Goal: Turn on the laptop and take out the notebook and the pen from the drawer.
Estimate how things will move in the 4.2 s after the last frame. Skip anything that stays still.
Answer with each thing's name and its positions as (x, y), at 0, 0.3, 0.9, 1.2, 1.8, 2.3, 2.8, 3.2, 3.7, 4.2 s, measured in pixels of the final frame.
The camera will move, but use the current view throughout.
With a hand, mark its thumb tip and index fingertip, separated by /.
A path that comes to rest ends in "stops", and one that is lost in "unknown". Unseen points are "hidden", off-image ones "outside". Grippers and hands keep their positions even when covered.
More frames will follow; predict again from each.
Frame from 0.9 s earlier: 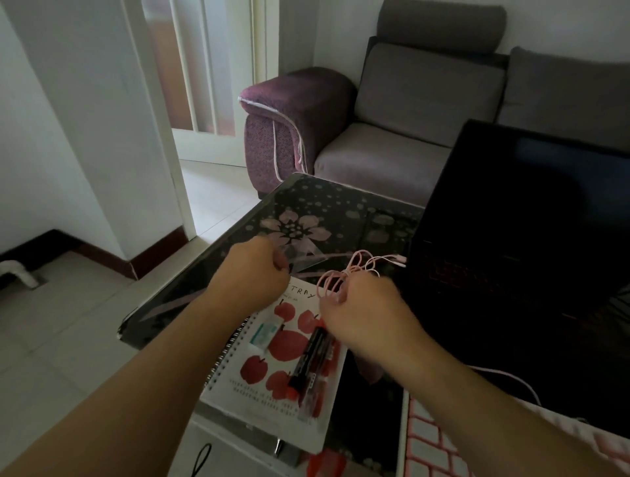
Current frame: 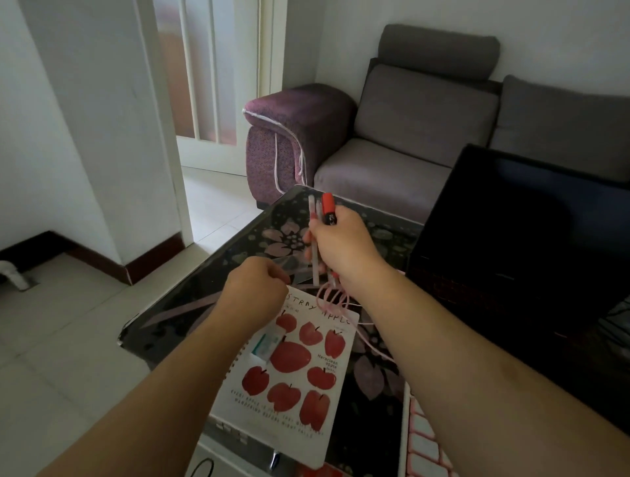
bunch of pens with red-capped black marker: (323, 236) (298, 235) (315, 257) (312, 266) (308, 270) stops
bundled pink cable: (337, 300) (337, 300) (337, 300) (337, 300) (337, 300) (360, 278) (353, 263) (356, 270) stops
left hand: (278, 280)/(290, 277) (275, 263)/(286, 257) (276, 270)/(285, 261) (276, 270)/(282, 263) (277, 274)/(286, 273) (316, 299)/(351, 290) (341, 311)/(340, 290) (361, 347)/(348, 300) (364, 342)/(355, 295) (357, 341)/(358, 309)
right hand: (314, 220)/(312, 215) (294, 245)/(291, 243) (317, 244)/(312, 241) (318, 261)/(311, 246) (350, 257)/(325, 246) (351, 300)/(345, 297) (362, 300)/(343, 274) (353, 315)/(341, 276) (357, 324)/(349, 294) (361, 326)/(357, 324)

